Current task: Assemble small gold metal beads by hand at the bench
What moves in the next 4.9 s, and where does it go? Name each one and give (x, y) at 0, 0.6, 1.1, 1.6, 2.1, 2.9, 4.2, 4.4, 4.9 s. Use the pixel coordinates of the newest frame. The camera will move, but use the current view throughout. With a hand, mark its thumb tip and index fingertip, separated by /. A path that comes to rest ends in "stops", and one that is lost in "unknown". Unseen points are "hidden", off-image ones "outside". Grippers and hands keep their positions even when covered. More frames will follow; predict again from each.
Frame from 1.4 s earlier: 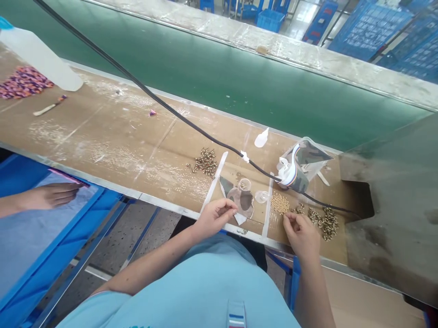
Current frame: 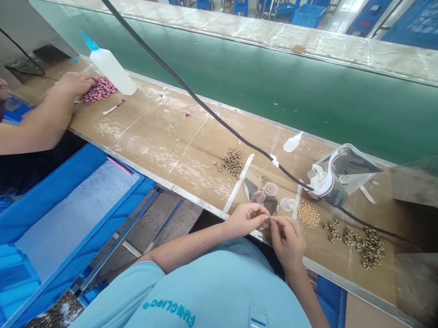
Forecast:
small gold metal bead: (270, 217) (270, 217) (269, 217) (272, 217) (234, 181) (215, 165) hidden hidden hidden
left hand: (275, 218)/(269, 220) (270, 218)/(268, 221) (265, 217)/(268, 223) (266, 217)/(271, 220) (232, 186)/(236, 186) (210, 167)/(214, 167) (269, 214)/(264, 213) stops
right hand: (273, 222)/(269, 220) (273, 221)/(269, 221) (273, 221)/(268, 220) (277, 218)/(274, 221) (276, 220)/(275, 220) (277, 218)/(275, 220) (296, 206)/(298, 206) stops

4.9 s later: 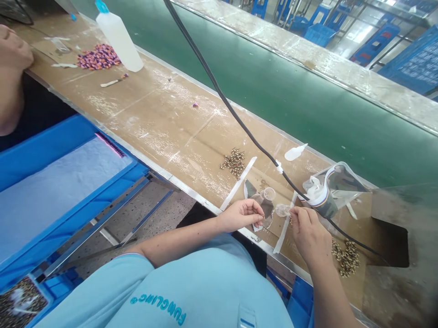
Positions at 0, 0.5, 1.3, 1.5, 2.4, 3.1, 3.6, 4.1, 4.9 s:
right hand: (292, 213)/(292, 212) (297, 215)/(297, 218) (296, 215)/(295, 218) (296, 214)/(294, 217) (293, 213)/(293, 216) (294, 213)/(293, 215) (272, 220)/(269, 222) (268, 219)/(265, 222) (268, 219)/(265, 222)

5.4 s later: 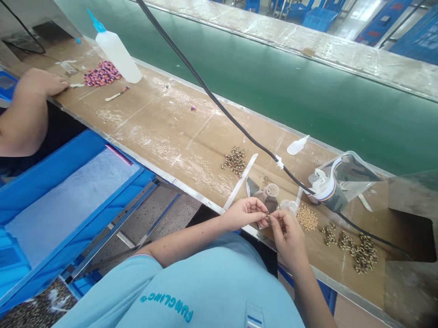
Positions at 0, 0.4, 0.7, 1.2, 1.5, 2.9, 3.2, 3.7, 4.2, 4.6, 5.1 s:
right hand: (271, 217)/(269, 221) (272, 218)/(270, 220) (272, 217)/(270, 220) (273, 219)/(271, 218) (273, 221)/(268, 218) (273, 219)/(268, 222) (271, 220)/(270, 221) (273, 224)/(271, 222) (272, 224)/(271, 224) (319, 235)/(316, 238) (316, 236)/(311, 236)

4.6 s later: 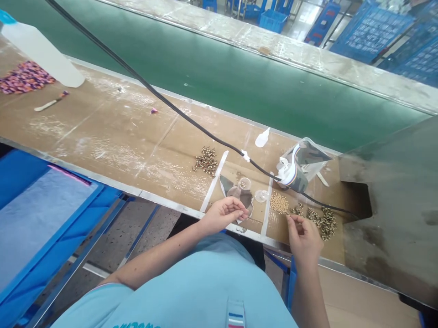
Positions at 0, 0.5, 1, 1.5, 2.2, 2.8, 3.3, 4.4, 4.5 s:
right hand: (289, 216)/(289, 219) (287, 217)/(285, 218) (283, 213)/(282, 215) (252, 213)/(250, 216) (248, 216)/(244, 213) stops

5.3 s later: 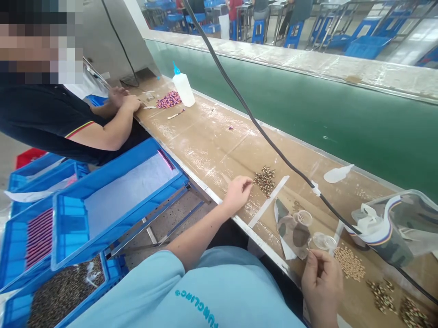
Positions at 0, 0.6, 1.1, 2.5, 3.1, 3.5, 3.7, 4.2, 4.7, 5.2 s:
small gold metal bead: hidden hidden (254, 180) (301, 242) (299, 241) (299, 241) (300, 240) (300, 241) (301, 246) (300, 246)
left hand: (250, 186)/(255, 186) (245, 182)/(250, 182) (251, 181)/(252, 183) (306, 247)/(298, 240) (301, 246)/(295, 238) (303, 246)/(295, 239) (306, 245)/(296, 237) (306, 246)/(298, 240) stops
right hand: (311, 256)/(309, 254) (311, 255)/(309, 254) (312, 254)/(309, 253) (328, 256)/(325, 260) (339, 247)/(337, 249) (335, 245)/(335, 248) (338, 247)/(337, 248) (319, 252)/(315, 254) (307, 248)/(303, 253) (306, 250)/(302, 254)

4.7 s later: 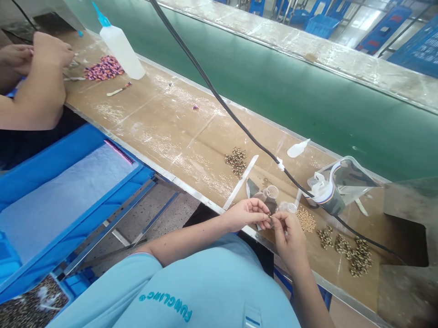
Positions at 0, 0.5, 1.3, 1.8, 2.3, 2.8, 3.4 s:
small gold metal bead: (269, 217) (269, 217) (270, 218) (271, 220) (271, 220) (269, 222) (272, 226)
left hand: (272, 217)/(266, 214) (272, 218)/(265, 215) (273, 220)/(266, 216) (274, 222)/(266, 218) (273, 222)/(266, 219) (272, 223)/(265, 221) (277, 228)/(270, 223)
right hand: (274, 218)/(271, 222) (273, 219)/(270, 223) (274, 222)/(272, 223) (274, 223)/(271, 224) (274, 225)/(272, 224) (274, 228)/(272, 225) (327, 243)/(324, 245)

